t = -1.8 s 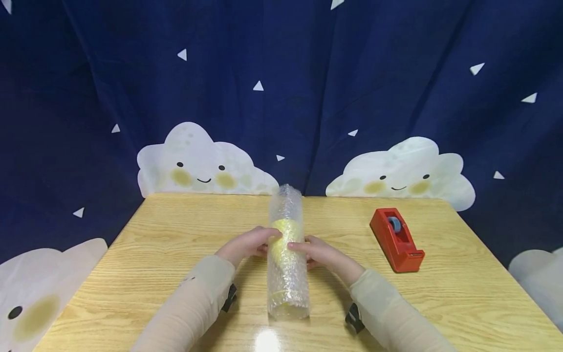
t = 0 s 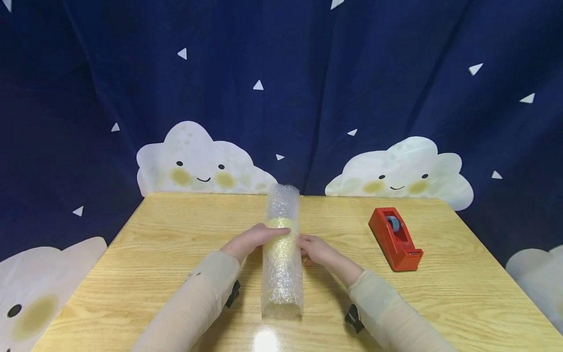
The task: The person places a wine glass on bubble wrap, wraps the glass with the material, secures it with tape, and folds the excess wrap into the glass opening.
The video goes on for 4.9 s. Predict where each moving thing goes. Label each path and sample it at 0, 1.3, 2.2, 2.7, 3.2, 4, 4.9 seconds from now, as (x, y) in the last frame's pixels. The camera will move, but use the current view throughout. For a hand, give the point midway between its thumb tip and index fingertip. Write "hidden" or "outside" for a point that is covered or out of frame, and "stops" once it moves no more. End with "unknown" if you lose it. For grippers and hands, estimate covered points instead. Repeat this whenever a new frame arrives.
yellow wine glass: (281, 247) (279, 248) (277, 248) (277, 249) (284, 248) (299, 247) (305, 249)
bubble wrap sheet: (282, 254) (280, 254) (277, 254) (276, 255) (283, 254) (301, 253) (306, 254)
left hand: (281, 230) (280, 231) (276, 230) (277, 232) (285, 232) (298, 234) (305, 236)
right hand: (298, 237) (298, 235) (295, 242) (295, 242) (295, 241) (314, 238) unknown

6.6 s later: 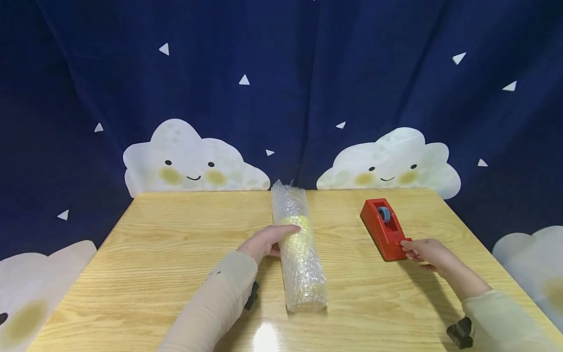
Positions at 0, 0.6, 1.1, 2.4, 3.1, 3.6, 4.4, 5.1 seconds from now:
piece of clear tape: (398, 239) (401, 242) (404, 248) (409, 254) (411, 255) (409, 255) (367, 230) (301, 211)
right hand: (404, 247) (405, 245) (405, 249) (407, 252) (408, 253) (411, 256) (366, 230) (303, 213)

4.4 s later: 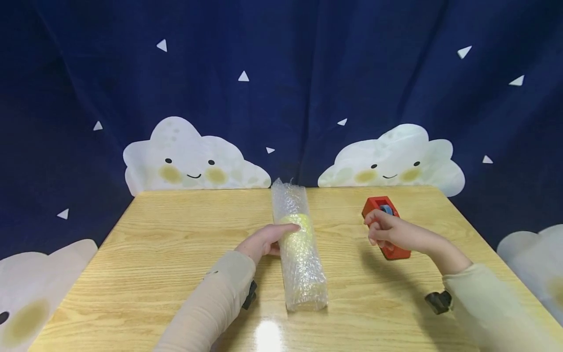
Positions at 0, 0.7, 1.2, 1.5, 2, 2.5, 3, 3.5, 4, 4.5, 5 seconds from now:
piece of clear tape: (369, 229) (301, 209) (297, 214) (297, 215) (301, 216) (303, 217) (305, 217) (309, 216) (302, 219) stops
right hand: (367, 229) (304, 212) (299, 216) (300, 217) (301, 217) (303, 218) (305, 218) (316, 215) (305, 220) (307, 219) (310, 225)

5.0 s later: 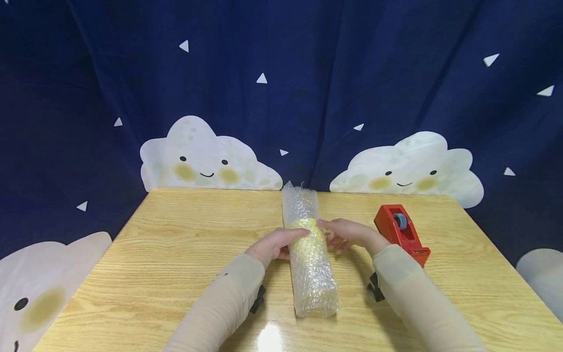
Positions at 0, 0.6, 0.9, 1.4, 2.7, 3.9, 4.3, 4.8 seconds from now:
yellow wine glass: (308, 246) (308, 246) (305, 234) (305, 221) (304, 212) stops
bubble wrap sheet: (309, 252) (309, 251) (306, 236) (305, 217) (304, 204) (305, 205) (304, 209) (303, 212)
left hand: (309, 236) (308, 234) (303, 219) (302, 203) (296, 208) (290, 192) (296, 194) (295, 195)
right hand: (321, 230) (317, 234) (319, 219) (320, 207) (311, 208) (312, 206) (311, 204) (320, 191)

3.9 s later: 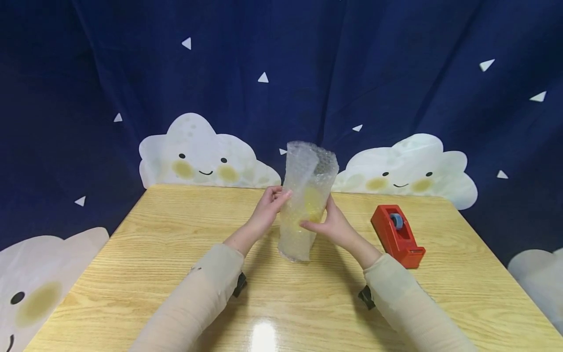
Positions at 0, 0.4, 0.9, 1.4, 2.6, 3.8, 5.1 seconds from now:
bubble wrap sheet: (304, 203) (303, 208) (302, 210) (300, 215) (300, 219) (300, 220) hidden
right hand: (311, 205) (309, 202) (319, 190) (314, 198) (314, 188) (313, 200) unknown

